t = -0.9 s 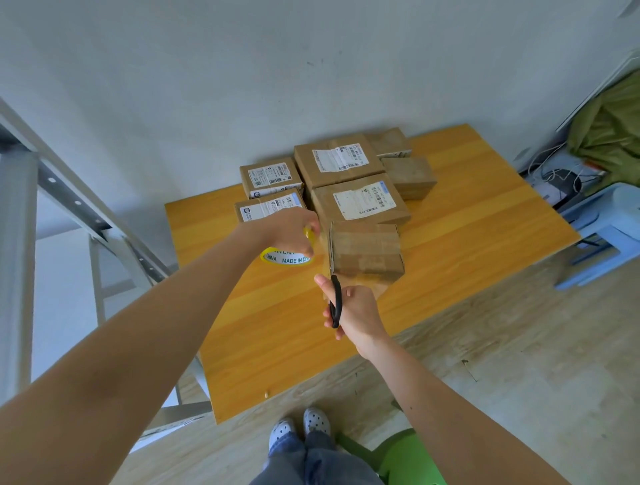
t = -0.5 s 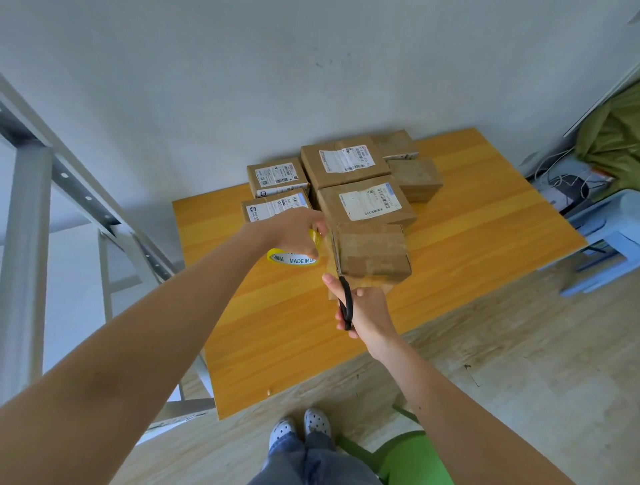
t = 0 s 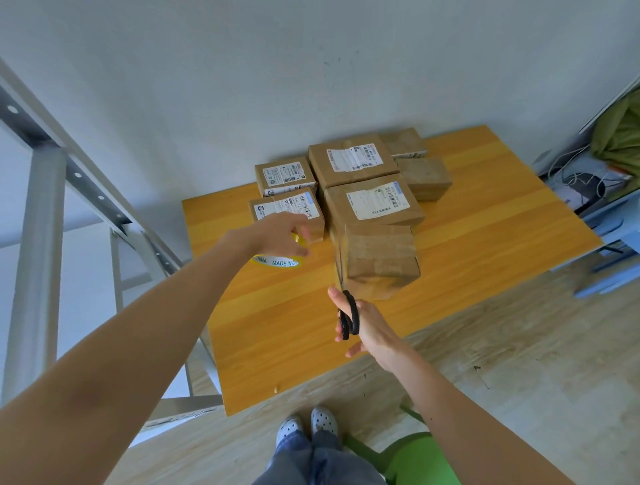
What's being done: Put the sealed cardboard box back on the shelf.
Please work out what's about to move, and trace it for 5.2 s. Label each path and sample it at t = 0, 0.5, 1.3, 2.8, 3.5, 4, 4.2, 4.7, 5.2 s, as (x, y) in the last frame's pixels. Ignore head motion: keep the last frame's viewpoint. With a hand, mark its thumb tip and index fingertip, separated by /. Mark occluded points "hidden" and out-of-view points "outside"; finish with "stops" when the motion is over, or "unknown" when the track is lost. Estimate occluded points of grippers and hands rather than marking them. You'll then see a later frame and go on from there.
yellow packing tape roll: (279, 252) (269, 273) (246, 300) (256, 299) stops
black-handled scissors: (346, 302) (322, 334) (316, 316) stops
plain taped cardboard box: (379, 259) (379, 259) (379, 259) (375, 253) (327, 253) (324, 257) (329, 256) (339, 254) (337, 251)
left hand: (308, 254)/(310, 241) (280, 269)/(272, 262) (273, 298)/(276, 296) (364, 249)/(358, 222) (335, 236)/(283, 227) (296, 244)/(279, 227) (307, 236)/(288, 221) (308, 240)/(295, 219) (332, 264)/(326, 239)
right hand: (329, 286)/(335, 323) (311, 347)/(340, 328) (319, 321)/(329, 302) (387, 246)/(414, 228) (336, 248)/(342, 227) (363, 246)/(359, 244) (371, 242)/(369, 239) (371, 241)/(383, 222) (361, 276)/(345, 237)

